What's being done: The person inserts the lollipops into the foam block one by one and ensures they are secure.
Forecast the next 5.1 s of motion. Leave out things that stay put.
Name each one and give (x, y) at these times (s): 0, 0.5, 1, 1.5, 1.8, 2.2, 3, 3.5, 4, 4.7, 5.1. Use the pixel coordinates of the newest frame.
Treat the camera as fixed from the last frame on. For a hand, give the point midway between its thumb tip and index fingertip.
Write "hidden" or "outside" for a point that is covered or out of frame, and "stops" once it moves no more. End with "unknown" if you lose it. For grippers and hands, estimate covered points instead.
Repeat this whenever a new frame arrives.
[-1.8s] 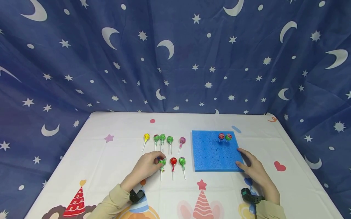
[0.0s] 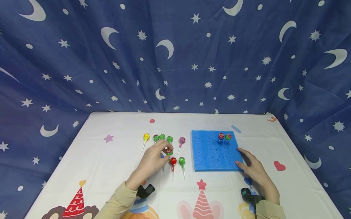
green and red wrapped lollipop: (169, 152) (178, 147) (186, 141) (194, 134) (200, 131) (205, 130) (208, 128) (209, 129) (210, 129) stops
left hand: (170, 153) (179, 148) (187, 142) (196, 134) (201, 131) (206, 129) (210, 128) (211, 128) (211, 129) (212, 131) (212, 133)

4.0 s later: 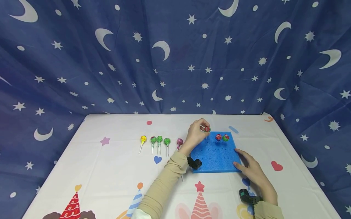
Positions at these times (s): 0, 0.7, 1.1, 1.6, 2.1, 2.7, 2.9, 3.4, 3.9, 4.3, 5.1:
left hand: (209, 130) (209, 132) (209, 134) (210, 132) (209, 131) (204, 134) (201, 136) (194, 143) (185, 150) (178, 154) (173, 160)

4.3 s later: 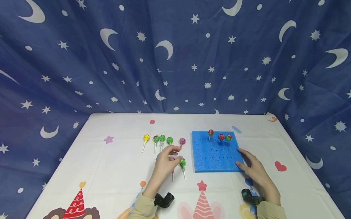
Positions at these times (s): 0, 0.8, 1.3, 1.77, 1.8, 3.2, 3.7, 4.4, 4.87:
red wrapped lollipop: (172, 160) (172, 160) (173, 163) (173, 162) (173, 162) (171, 160) (174, 155) (186, 146) (191, 139)
left hand: (181, 153) (176, 159) (175, 161) (174, 161) (174, 161) (173, 158) (176, 154) (188, 145) (193, 139)

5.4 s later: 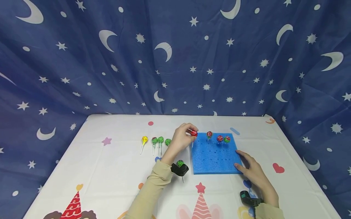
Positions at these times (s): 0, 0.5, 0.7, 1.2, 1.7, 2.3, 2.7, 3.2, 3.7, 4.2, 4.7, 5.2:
left hand: (196, 134) (197, 132) (198, 131) (199, 131) (201, 131) (201, 134) (202, 135) (202, 135) (202, 133) (201, 133) (193, 140) (185, 147)

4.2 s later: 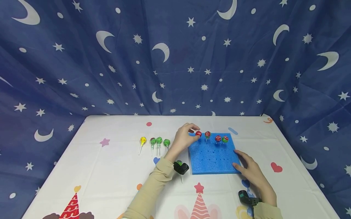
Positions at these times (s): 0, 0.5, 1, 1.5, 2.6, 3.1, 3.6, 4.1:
green and red wrapped lollipop: (179, 162) (179, 162) (179, 162) (179, 162) (179, 165) (179, 164) (183, 161) (189, 158)
left hand: (199, 133) (191, 140) (183, 147) (181, 156) (180, 162) (179, 162) (183, 159) (190, 157)

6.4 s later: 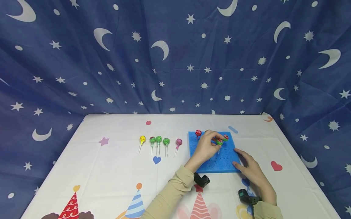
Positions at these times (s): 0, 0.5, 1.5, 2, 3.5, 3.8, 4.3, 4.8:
left hand: (222, 142) (222, 142) (222, 142) (221, 143) (211, 145) (204, 145) (191, 141) (176, 136)

